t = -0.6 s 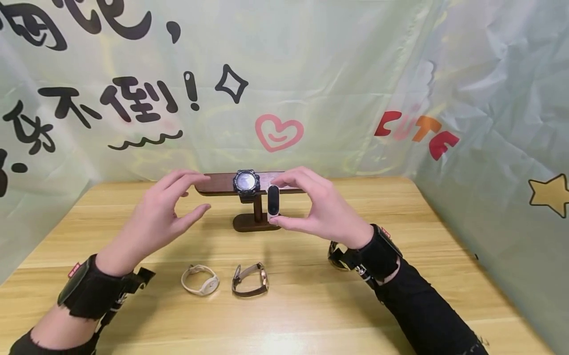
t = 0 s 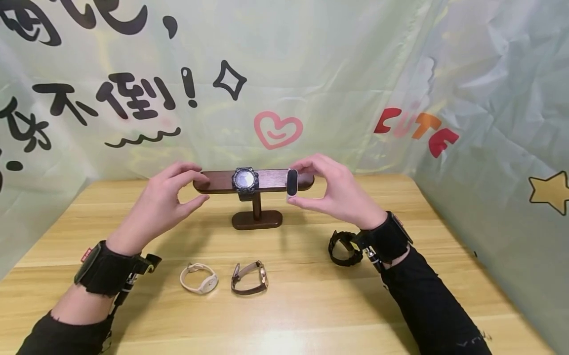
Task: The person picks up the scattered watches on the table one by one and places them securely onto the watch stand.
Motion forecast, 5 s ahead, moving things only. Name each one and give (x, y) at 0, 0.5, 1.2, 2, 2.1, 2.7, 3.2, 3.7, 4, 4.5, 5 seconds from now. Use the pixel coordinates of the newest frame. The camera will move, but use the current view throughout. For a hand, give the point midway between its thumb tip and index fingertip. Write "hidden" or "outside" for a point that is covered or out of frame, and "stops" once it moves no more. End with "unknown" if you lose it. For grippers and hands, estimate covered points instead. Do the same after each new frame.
white fitness band with black screen: (293, 183) (309, 174) (323, 168) (313, 176) (310, 178) (296, 179) (282, 180) (270, 180) (266, 180) stops
right hand: (295, 188) (312, 178) (326, 173) (316, 182) (313, 183) (299, 184) (285, 183) (273, 183) (268, 183) stops

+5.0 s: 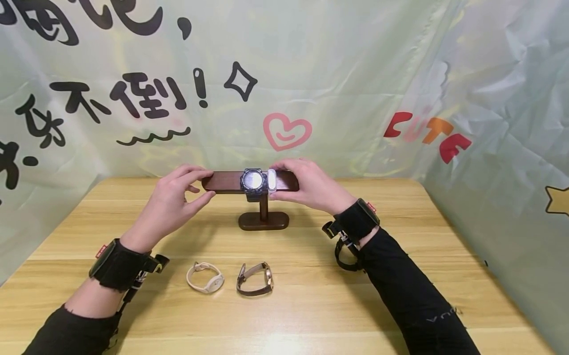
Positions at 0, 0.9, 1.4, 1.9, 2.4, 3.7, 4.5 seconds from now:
left hand: (215, 184) (215, 184) (215, 184) (215, 183) (217, 184) (238, 222) (243, 227)
right hand: (274, 184) (279, 183) (301, 183) (325, 189) (343, 216) (354, 253) (355, 253)

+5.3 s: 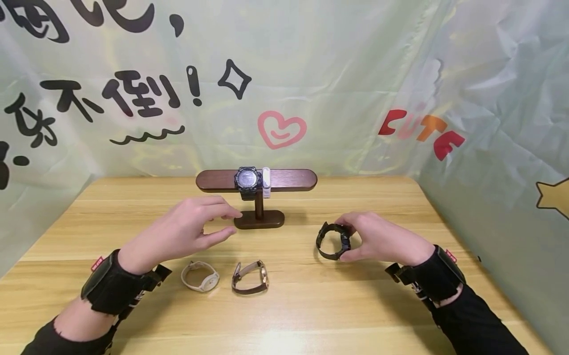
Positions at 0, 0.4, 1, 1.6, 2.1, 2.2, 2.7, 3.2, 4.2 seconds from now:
black sports watch: (333, 241) (325, 239) (311, 233) (290, 229) (274, 228) (271, 228) (265, 230) (264, 226) (265, 224)
left hand: (241, 227) (245, 228) (250, 228) (254, 231) (256, 232) (257, 232) (262, 234) (260, 229) (260, 227)
right hand: (341, 246) (335, 243) (321, 235) (301, 231) (284, 229) (282, 229) (276, 232) (272, 227) (264, 226)

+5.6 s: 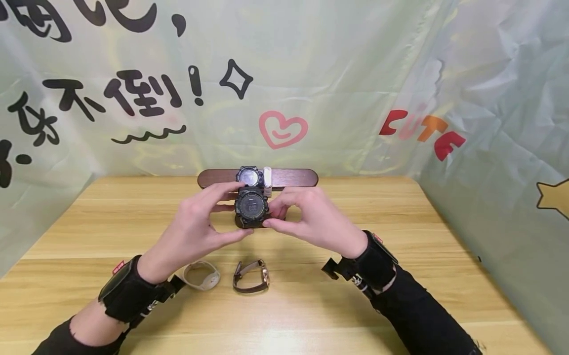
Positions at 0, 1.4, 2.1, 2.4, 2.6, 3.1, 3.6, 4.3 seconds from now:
black sports watch: (252, 207) (246, 203) (216, 186) (203, 179) (197, 177) (187, 174) (189, 177) (201, 180)
left hand: (251, 210) (247, 204) (217, 187) (204, 181) (198, 179) (188, 176) (191, 180) (204, 183)
right hand: (271, 223) (260, 225) (289, 191) (304, 181) (308, 180) stops

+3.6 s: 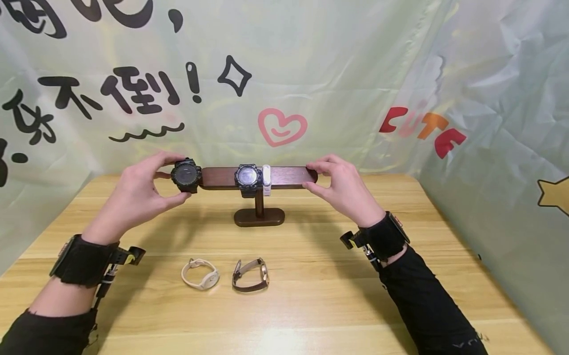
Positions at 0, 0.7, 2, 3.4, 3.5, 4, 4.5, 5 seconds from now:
black sports watch: (187, 176) (199, 179) (217, 179) stops
left hand: (189, 178) (203, 182) (222, 183) (227, 183) (227, 183) (226, 182) (222, 180) (229, 192)

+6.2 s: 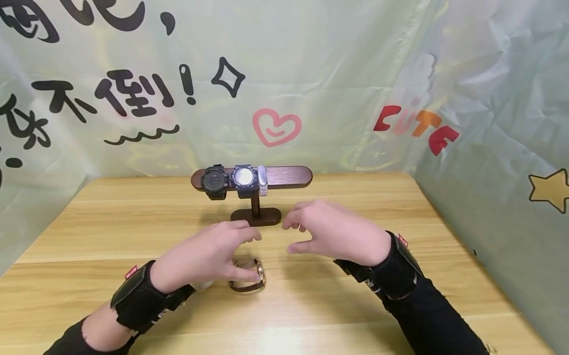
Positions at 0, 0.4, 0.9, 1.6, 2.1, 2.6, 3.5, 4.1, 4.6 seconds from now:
brown-strap watch with white dial: (248, 276) (248, 276) (253, 272) (252, 258) (249, 230) (247, 212) (243, 212) (244, 207) (251, 196)
left hand: (265, 261) (266, 274) (261, 283) (260, 264) (260, 232) (252, 217) (248, 218) (247, 212) (228, 195)
right hand: (292, 244) (289, 253) (286, 257) (288, 254) (284, 242) (270, 225) (255, 233) (255, 225) (262, 215)

